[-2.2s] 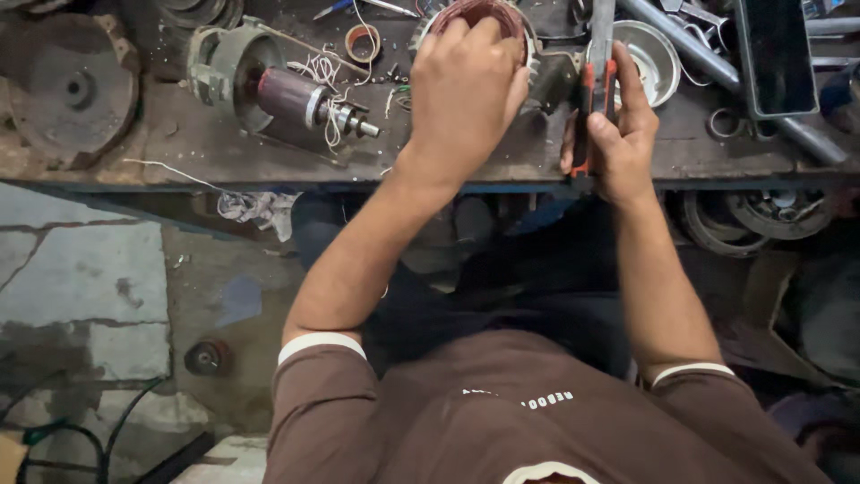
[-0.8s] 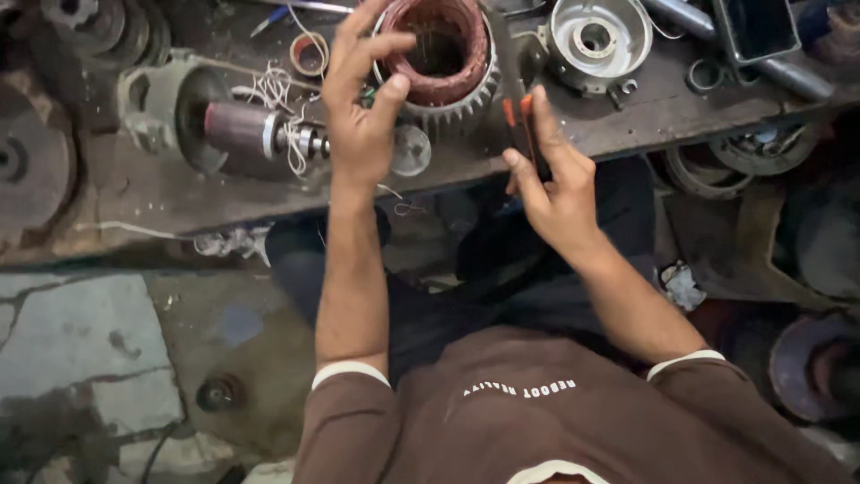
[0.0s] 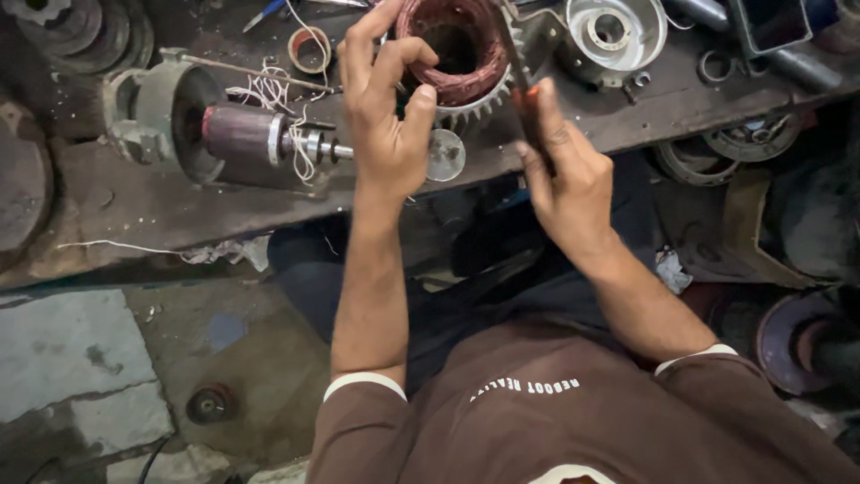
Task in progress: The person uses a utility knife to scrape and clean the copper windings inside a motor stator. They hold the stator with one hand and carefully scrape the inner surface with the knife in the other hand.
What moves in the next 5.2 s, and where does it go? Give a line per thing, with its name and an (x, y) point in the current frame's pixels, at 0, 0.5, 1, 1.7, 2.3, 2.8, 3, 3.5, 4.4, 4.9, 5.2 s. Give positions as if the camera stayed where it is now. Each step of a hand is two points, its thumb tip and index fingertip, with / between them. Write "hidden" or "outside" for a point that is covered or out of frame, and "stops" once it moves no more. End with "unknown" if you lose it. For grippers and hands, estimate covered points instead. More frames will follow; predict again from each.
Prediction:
orange and black utility knife: (527, 94) (529, 89) (529, 100) (519, 107) (521, 105) (515, 106) (509, 104) (530, 87) (521, 83) (518, 82) (525, 86)
right hand: (521, 141)/(551, 80) (523, 139)/(550, 83) (521, 150)/(551, 78) (511, 157)/(544, 88) (513, 153)/(545, 78) (508, 149)/(534, 77) (507, 146)/(531, 73) (516, 139)/(555, 68) (521, 144)/(519, 82) (525, 142)/(521, 91) (532, 144)/(528, 97)

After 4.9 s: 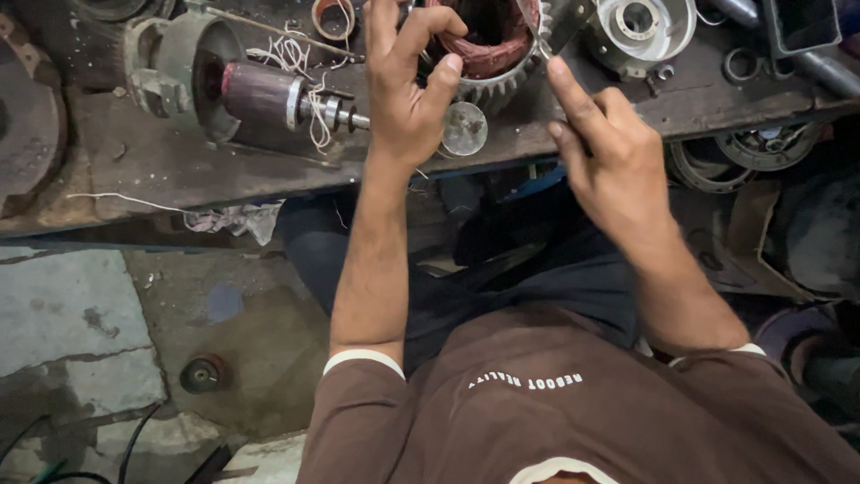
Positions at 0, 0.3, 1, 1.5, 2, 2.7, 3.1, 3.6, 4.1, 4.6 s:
orange and black utility knife: (552, 62) (558, 67) (553, 59) (564, 54) (570, 69) (562, 55) outside outside outside outside
motor stator with copper windings: (484, 30) (485, 33) (483, 34) (485, 24) (485, 29) (484, 26) (494, 8) outside (487, 2) outside
left hand: (465, 60)/(451, 33) (462, 60)/(451, 33) (461, 62)/(451, 36) (465, 58)/(455, 32) (462, 62)/(450, 34) (461, 60)/(450, 33) (489, 60)/(471, 32) (506, 54)/(507, 19) (513, 77)/(523, 43) (520, 71)/(533, 35)
right hand: (552, 127)/(555, 70) (558, 130)/(562, 78) (566, 120)/(559, 69) (580, 113)/(565, 57) (576, 125)/(572, 77) (581, 106)/(584, 61) outside outside outside outside

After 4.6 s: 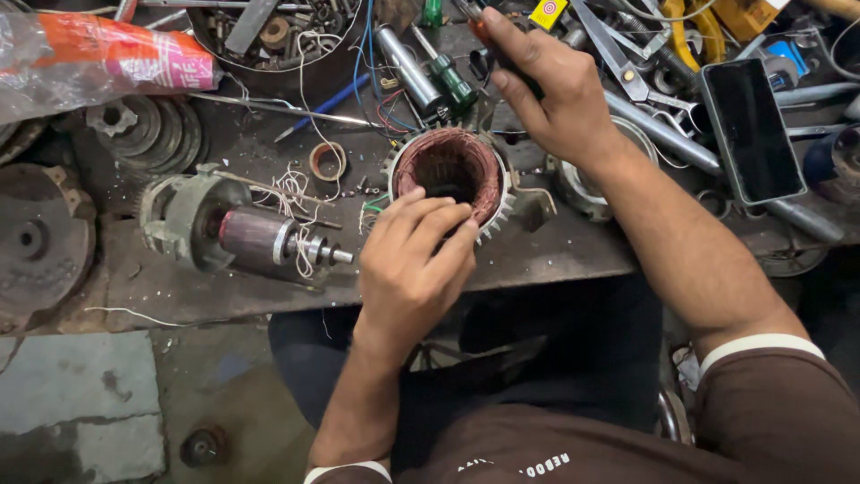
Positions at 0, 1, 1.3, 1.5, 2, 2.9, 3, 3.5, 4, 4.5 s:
orange and black utility knife: (481, 27) (468, 47) (470, 46) (470, 51) (470, 48) (471, 46) (471, 42) (471, 33) (587, 166) (521, 221)
left hand: (468, 239)/(474, 217) (472, 242)/(454, 241) (406, 228)/(389, 229) (351, 198)/(332, 190) (354, 201)/(343, 192) (358, 223)/(342, 211) (378, 265)/(352, 236) (436, 242)/(414, 234) (438, 236)/(419, 234) (438, 226)/(417, 222)
right hand: (498, 75)/(492, 14) (486, 89)/(476, 34) (491, 89)/(477, 32) (491, 92)/(475, 35) (486, 87)/(472, 31) (489, 85)/(477, 32) (489, 84)/(479, 30) (497, 81)/(483, 31) (585, 205)/(607, 140) (527, 257)/(536, 200)

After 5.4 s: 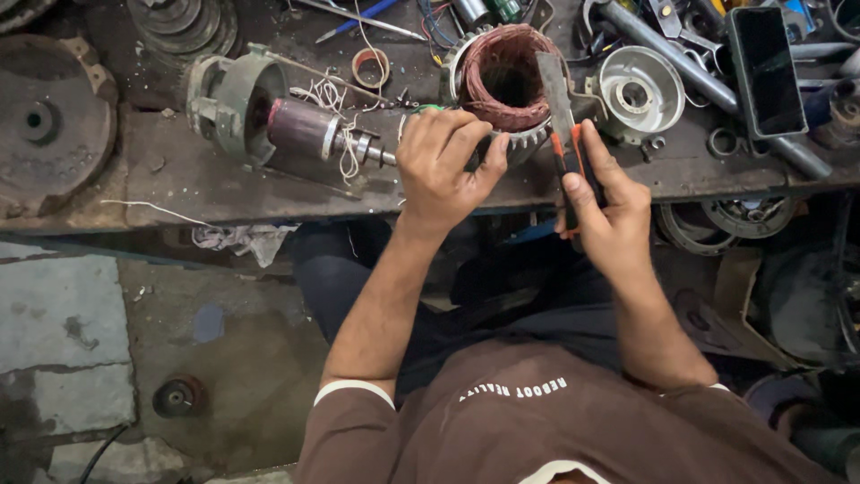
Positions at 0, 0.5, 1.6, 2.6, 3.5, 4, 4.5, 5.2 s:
orange and black utility knife: (566, 141) (634, 133) (572, 151) (563, 147) (571, 143) (632, 90) (609, 102) (605, 102)
left hand: (502, 136)/(487, 131) (505, 135)/(489, 131) (504, 136)/(487, 132) (354, 177)/(273, 115) (502, 127)/(494, 79) (503, 126)/(493, 81) (551, 111)/(531, 101) (562, 98)/(543, 101)
right hand: (567, 177)/(583, 124) (629, 168)/(651, 107) (579, 193)/(590, 127) (566, 191)/(584, 125) (582, 198)/(580, 128) (627, 132)/(653, 66) (603, 143)/(628, 86) (595, 143)/(623, 85)

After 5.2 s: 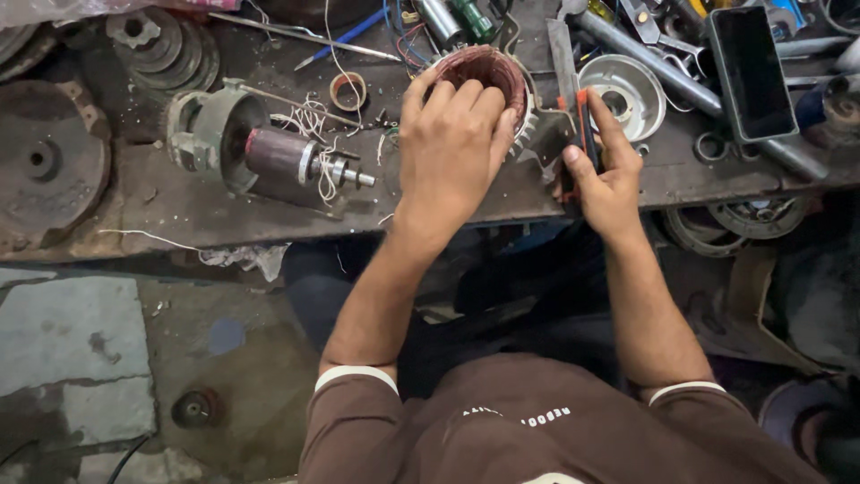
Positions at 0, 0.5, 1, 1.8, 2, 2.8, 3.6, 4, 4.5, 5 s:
orange and black utility knife: (572, 108) (570, 106) (567, 107) (569, 104) (581, 100) (621, 81) (605, 87) stops
left hand: (513, 111)/(495, 115) (513, 127)/(488, 120) (521, 131)/(492, 120) (512, 123)/(486, 111) (466, 110)/(439, 88) (462, 112)/(446, 69) (465, 115)/(449, 69) (465, 115)/(449, 70) (464, 114)/(447, 67) (469, 115)/(407, 14)
right hand: (565, 149)/(590, 89) (564, 149)/(590, 93) (562, 152)/(586, 95) (566, 148)/(588, 91) (571, 146)/(601, 88) (594, 131)/(650, 79) (576, 136)/(613, 78) (575, 137)/(612, 79) (571, 139)/(606, 81) (572, 140)/(604, 81)

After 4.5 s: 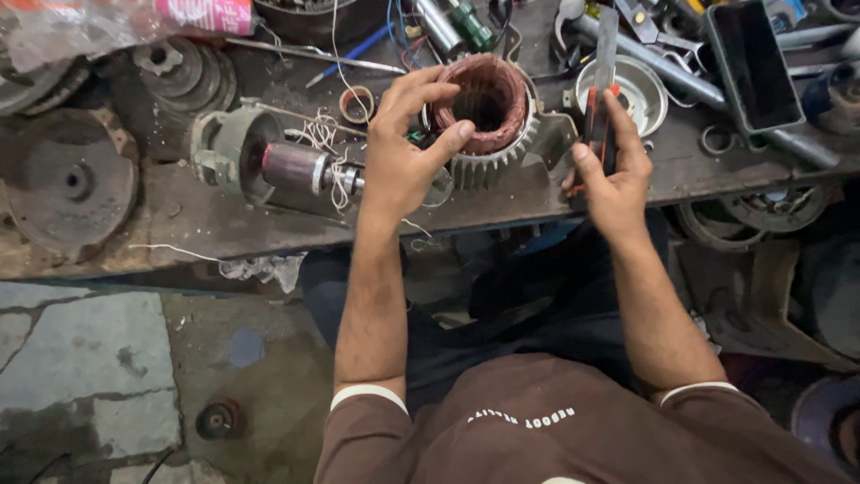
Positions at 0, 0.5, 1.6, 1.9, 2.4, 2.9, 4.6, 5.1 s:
orange and black utility knife: (602, 98) (602, 98) (546, 173) (536, 164) (535, 161) (535, 155) (544, 188) hidden
left hand: (469, 129)/(452, 86) (474, 129)/(414, 40) (473, 122)/(430, 53) (472, 120)/(430, 56) (473, 121)/(436, 63) (473, 122)/(443, 71) unknown
right hand: (575, 149)/(607, 92) (577, 150)/(605, 93) (545, 219)/(564, 159) (532, 210)/(552, 148) (530, 206)/(552, 144) (533, 199)/(551, 141) (538, 172)/(529, 155) unknown

